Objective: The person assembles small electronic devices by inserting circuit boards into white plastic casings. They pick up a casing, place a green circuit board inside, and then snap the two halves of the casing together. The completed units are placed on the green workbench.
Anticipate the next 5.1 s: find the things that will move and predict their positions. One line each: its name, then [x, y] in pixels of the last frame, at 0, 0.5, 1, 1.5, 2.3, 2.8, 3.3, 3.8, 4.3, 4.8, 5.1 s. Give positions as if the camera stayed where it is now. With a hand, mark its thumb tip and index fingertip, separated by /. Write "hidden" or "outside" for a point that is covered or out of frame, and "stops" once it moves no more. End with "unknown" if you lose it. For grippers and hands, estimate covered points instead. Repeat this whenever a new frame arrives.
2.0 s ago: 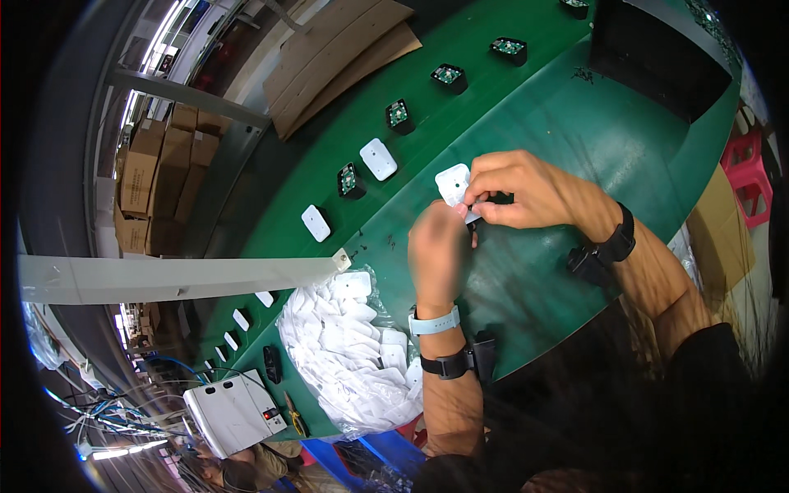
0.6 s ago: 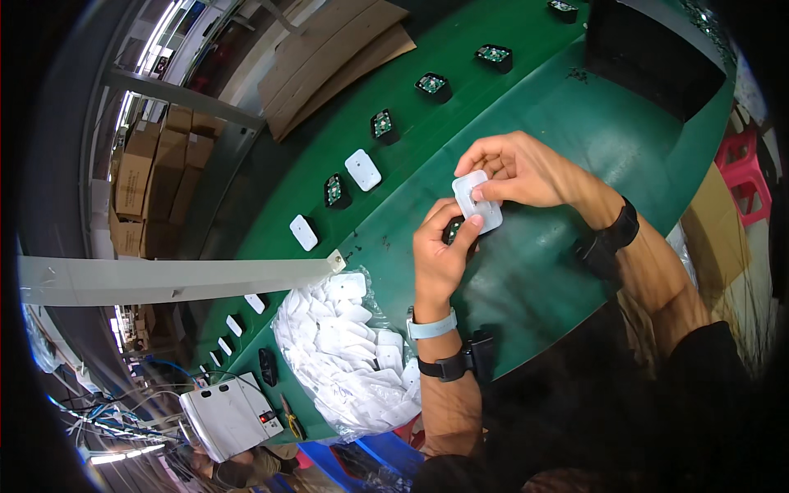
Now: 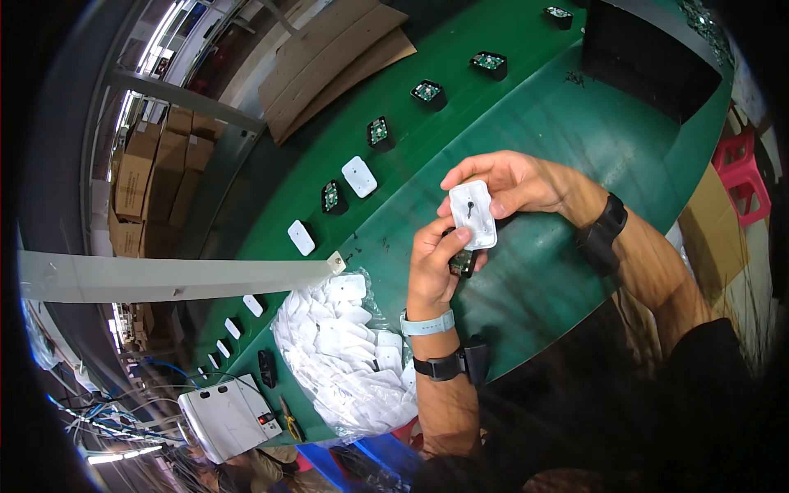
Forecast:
white plastic cover: [472, 214] [462, 198] [453, 206] [450, 202] [449, 208] [448, 202] [447, 206] [450, 203] [450, 202] [450, 195] [455, 199]
black casing with circuit board: [462, 260] [422, 226] [432, 205] [435, 200] [435, 205] [439, 203] [437, 205] [435, 197] [432, 194] [407, 207] [444, 245]
left hand: [460, 227]/[477, 217] [384, 218]/[397, 198] [443, 212]/[422, 201] [440, 210]/[422, 203] [429, 205]/[421, 192] [429, 203]/[423, 186] [434, 202]/[418, 191] [428, 205]/[416, 184] [444, 207]/[408, 182] [388, 214]/[377, 188] [424, 209]/[448, 213]
right hand: [491, 214]/[445, 189] [471, 193]/[442, 173] [457, 224]/[437, 188] [454, 224]/[441, 181] [451, 225]/[440, 185] [451, 217]/[435, 181] [456, 218]/[442, 173] [455, 209]/[441, 169] [458, 207]/[438, 169] [466, 194]/[446, 172] [473, 190]/[450, 179]

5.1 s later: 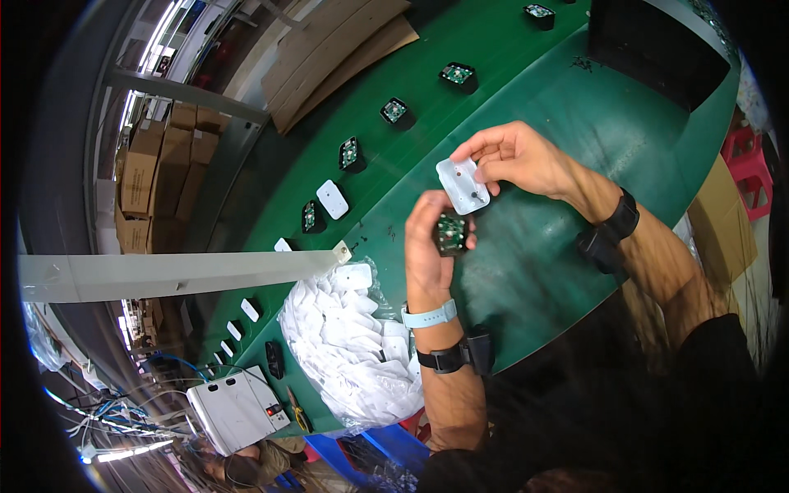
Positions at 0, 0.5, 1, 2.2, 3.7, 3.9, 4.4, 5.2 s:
white plastic cover: [462, 185] [451, 181] [467, 184] [477, 195] [462, 193] [461, 194] [452, 190] [441, 198]
black casing with circuit board: [451, 233] [465, 225] [454, 218] [467, 234] [439, 189] [438, 189] [435, 199] [443, 217]
left hand: [430, 196]/[455, 200] [455, 194]/[467, 189] [475, 202]/[478, 196] [471, 212]/[483, 201] [449, 196]/[420, 177] [446, 196]/[419, 177] [443, 200]/[422, 173] [399, 211]/[404, 191]
right hand: [480, 175]/[456, 165] [483, 193]/[474, 185] [482, 180]/[487, 171] [482, 188]/[472, 176] [460, 205]/[436, 171] [460, 207]/[438, 169] [458, 207]/[452, 184] [465, 237]/[441, 189]

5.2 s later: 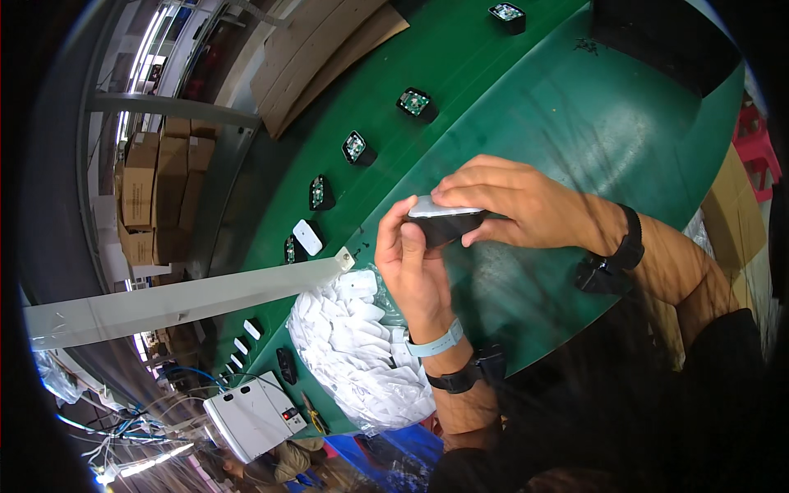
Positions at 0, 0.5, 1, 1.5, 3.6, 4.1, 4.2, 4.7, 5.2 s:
white plastic cover: [441, 207] [443, 223] [448, 240] [436, 206] [441, 241] [399, 122] [400, 124] [402, 116] [385, 142]
black casing with circuit board: [445, 227] [448, 241] [456, 258] [447, 223] [456, 240] [409, 119] [409, 121] [410, 117] [387, 145]
left hand: [398, 223]/[402, 198] [396, 246]/[410, 214] [418, 277]/[418, 242] [407, 231]/[407, 202] [441, 187]/[433, 175] [438, 182]/[433, 177] [442, 181]/[437, 176] [423, 210]/[413, 202] [388, 292]/[346, 277]
right hand: [470, 248]/[441, 199] [473, 262]/[440, 214] [485, 275]/[452, 226] [470, 233]/[443, 201] [467, 194]/[443, 181] [430, 83]/[407, 77] [431, 82]/[407, 74] [434, 84]/[412, 76] [622, 46]/[643, 29]

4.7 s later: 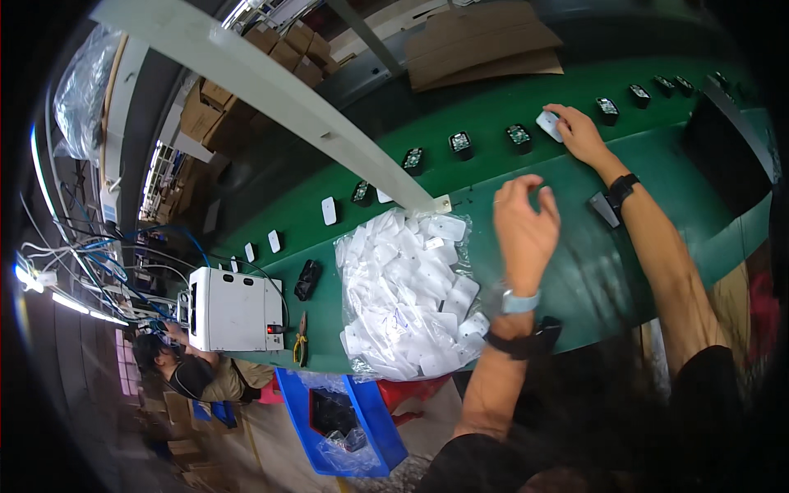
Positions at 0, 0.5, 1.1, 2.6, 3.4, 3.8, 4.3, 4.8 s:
white plastic cover: hidden hidden hidden [537, 203] [558, 205] [557, 208] [562, 209] [566, 210]
left hand: [542, 189]/[536, 181] [453, 256]/[424, 226] [451, 246]/[424, 227] [540, 201]/[527, 184] [561, 210]/[547, 181] [562, 219]/[557, 196] stops
right hand: [563, 123]/[551, 110] [690, 158]/[708, 153] [658, 144]/[676, 129] [629, 192]/[628, 191] [574, 204]/[575, 198] [573, 210]/[577, 204] [576, 209]/[568, 192] [580, 214]/[568, 197]

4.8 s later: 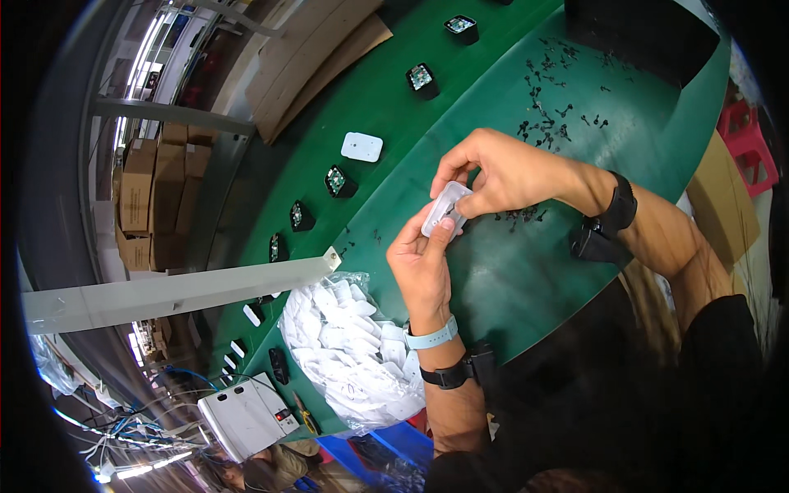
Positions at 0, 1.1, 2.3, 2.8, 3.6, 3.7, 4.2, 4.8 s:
white plastic cover: [446, 211] [429, 221] [413, 202] [426, 160] [432, 192] [430, 186] [431, 179] [363, 155]
black casing with circuit board: [261, 298] [261, 298] [261, 298] [225, 322] [410, 210] [416, 204] [419, 194] [365, 161]
left hand: [446, 219]/[438, 198] [431, 228]/[417, 205] [259, 321]/[247, 318] [233, 318]/[230, 323] [404, 209]/[376, 190] [407, 208]/[380, 190] [396, 200]/[387, 186] [354, 158]/[339, 159]
right hand: [462, 211]/[441, 195] [448, 216]/[419, 201] [433, 168]/[396, 157] [447, 146]/[408, 130] [431, 211]/[401, 180] [430, 210]/[403, 181] [429, 210]/[418, 178] [453, 152]/[448, 153]

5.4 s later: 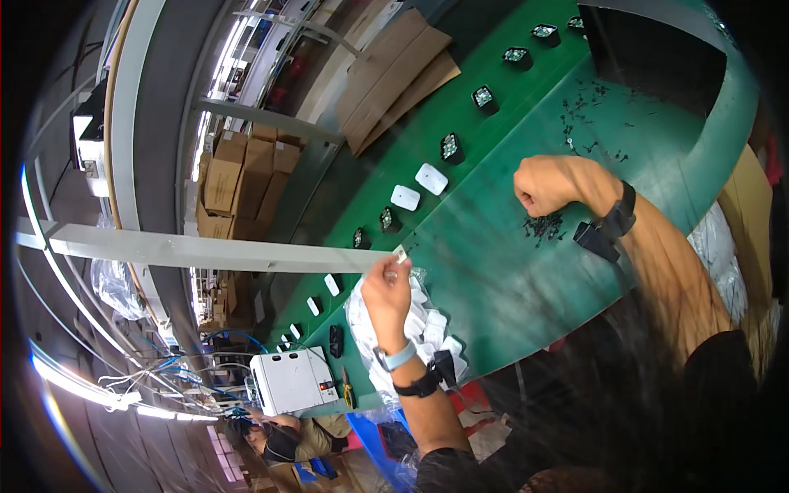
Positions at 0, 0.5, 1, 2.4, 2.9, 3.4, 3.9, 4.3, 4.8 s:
white plastic cover: hidden hidden [454, 263] [454, 277] [461, 269] [466, 231] [475, 205] [470, 216] [455, 220]
black casing with circuit board: hidden hidden hidden hidden hidden [323, 287] [341, 292] [361, 297] [449, 234]
left hand: [406, 262]/[393, 259] [403, 319]/[395, 308] [454, 272]/[446, 273] [463, 273]/[455, 259] [456, 272]/[451, 250] [313, 290]/[306, 289] [318, 279]/[306, 272] [350, 307]/[342, 286] [448, 232]/[432, 211]
right hand: [539, 206]/[539, 205] [493, 215]/[496, 214] [471, 241]/[474, 239] [480, 270]/[474, 264] [477, 289]/[444, 255] [476, 235]/[444, 209] [487, 204]/[457, 184] [479, 215]/[453, 200] [466, 237]/[444, 208]

